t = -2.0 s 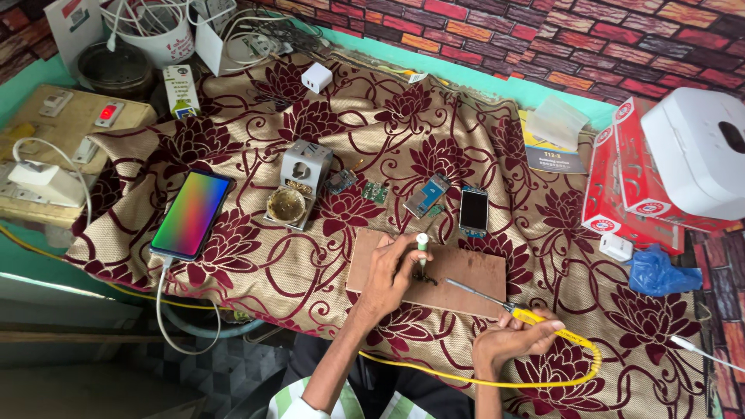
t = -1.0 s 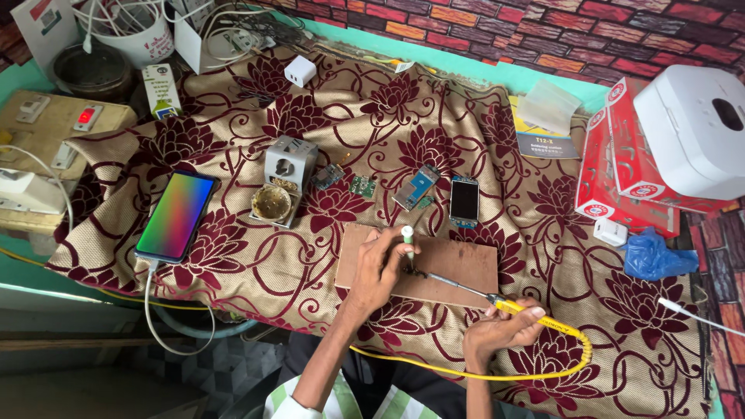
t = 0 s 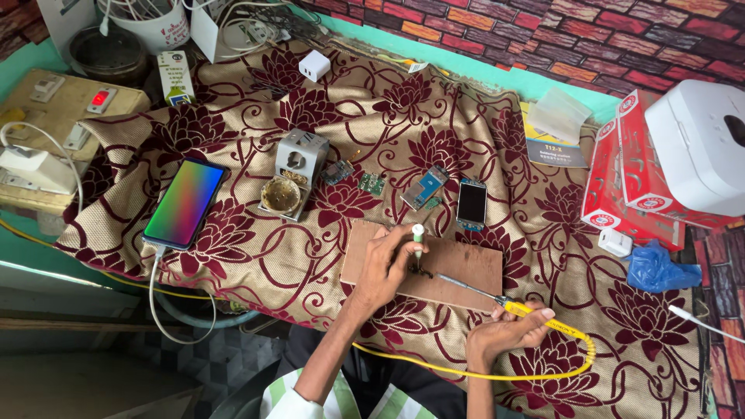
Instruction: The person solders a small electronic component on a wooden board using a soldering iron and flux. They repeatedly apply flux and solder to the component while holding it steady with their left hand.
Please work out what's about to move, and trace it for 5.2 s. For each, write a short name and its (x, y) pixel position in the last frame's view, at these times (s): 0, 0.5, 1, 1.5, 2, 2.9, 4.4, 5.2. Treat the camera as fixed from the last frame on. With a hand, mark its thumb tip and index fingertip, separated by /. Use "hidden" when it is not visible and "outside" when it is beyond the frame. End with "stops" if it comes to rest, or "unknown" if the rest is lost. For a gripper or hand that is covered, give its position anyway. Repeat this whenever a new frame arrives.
yellow soldering iron: (512, 306) (508, 302) (508, 301) (506, 304) (497, 299) (503, 304) (506, 300) (499, 293)
right hand: (552, 314)/(524, 311) (547, 307)/(517, 307) (544, 305)/(518, 303) (546, 309)/(518, 306) (532, 302)/(508, 299) (538, 307)/(513, 303) (542, 303)/(517, 297) (544, 290)/(518, 286)

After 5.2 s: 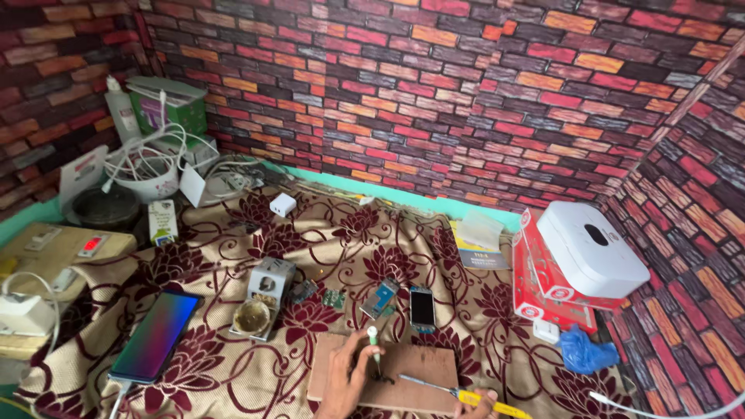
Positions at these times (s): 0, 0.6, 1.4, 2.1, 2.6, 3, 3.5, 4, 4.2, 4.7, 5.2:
right hand: (503, 387)/(480, 387) (513, 399)/(500, 386) (500, 390)/(485, 389) (490, 393)/(470, 397) (483, 395)/(463, 399) (479, 396)/(460, 400) (492, 400)/(471, 404) stops

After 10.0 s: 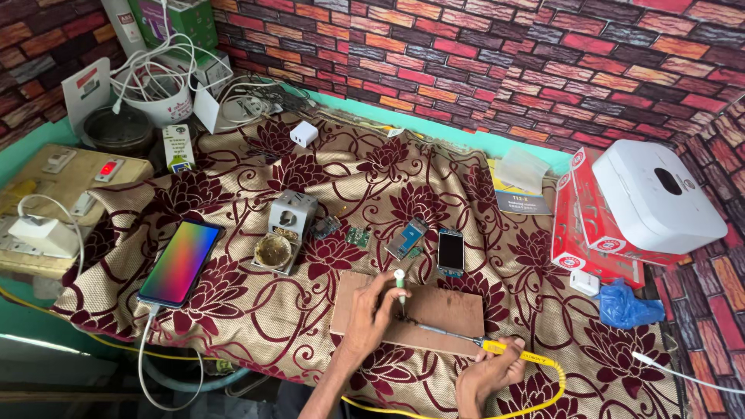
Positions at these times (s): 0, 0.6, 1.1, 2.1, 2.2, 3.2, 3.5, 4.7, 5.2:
yellow soldering iron: (490, 346) (489, 343) (490, 340) (485, 338) (486, 339) (481, 339) (481, 338) (478, 334) (477, 331)
right hand: (518, 340)/(498, 344) (519, 340)/(500, 343) (521, 340)/(499, 341) (515, 335)/(494, 337) (516, 336)/(494, 337) (509, 337)/(491, 337) (511, 337)/(491, 337) (506, 334)/(486, 330) (502, 333)/(483, 329)

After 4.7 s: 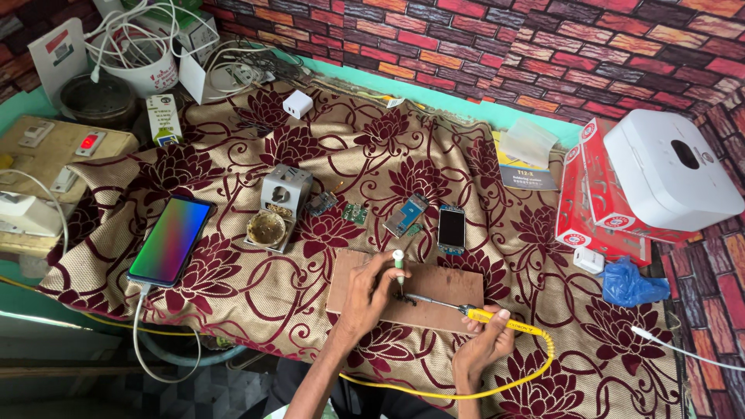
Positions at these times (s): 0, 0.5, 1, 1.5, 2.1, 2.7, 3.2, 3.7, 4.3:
yellow soldering iron: (475, 314) (475, 312) (477, 315) (483, 319) (463, 325) (459, 328) (461, 330) (474, 332) (469, 312)
right hand: (503, 314)/(483, 310) (500, 313)/(481, 310) (505, 314)/(483, 312) (514, 319)/(492, 316) (488, 328)/(475, 322) (484, 333)/(475, 326) (484, 335)/(474, 328) (504, 340)/(486, 331) (494, 311)/(473, 308)

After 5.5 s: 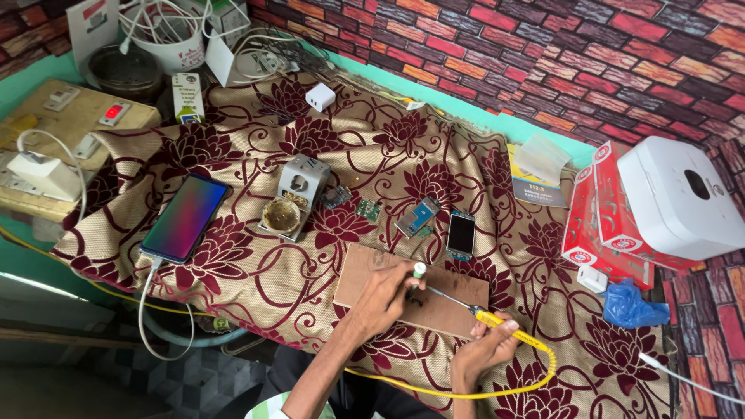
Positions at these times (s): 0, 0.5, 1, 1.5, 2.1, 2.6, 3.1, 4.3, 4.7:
yellow soldering iron: (484, 317) (486, 313) (481, 313) (479, 312) (491, 327) (500, 336) (499, 333) stops
right hand: (516, 323)/(490, 319) (525, 315)/(501, 313) (512, 316)/(492, 312) (508, 311)/(490, 310) (528, 332)/(503, 330) (541, 342)/(513, 339) (535, 335)/(508, 333) (530, 339)/(502, 335) (530, 338)/(501, 336)

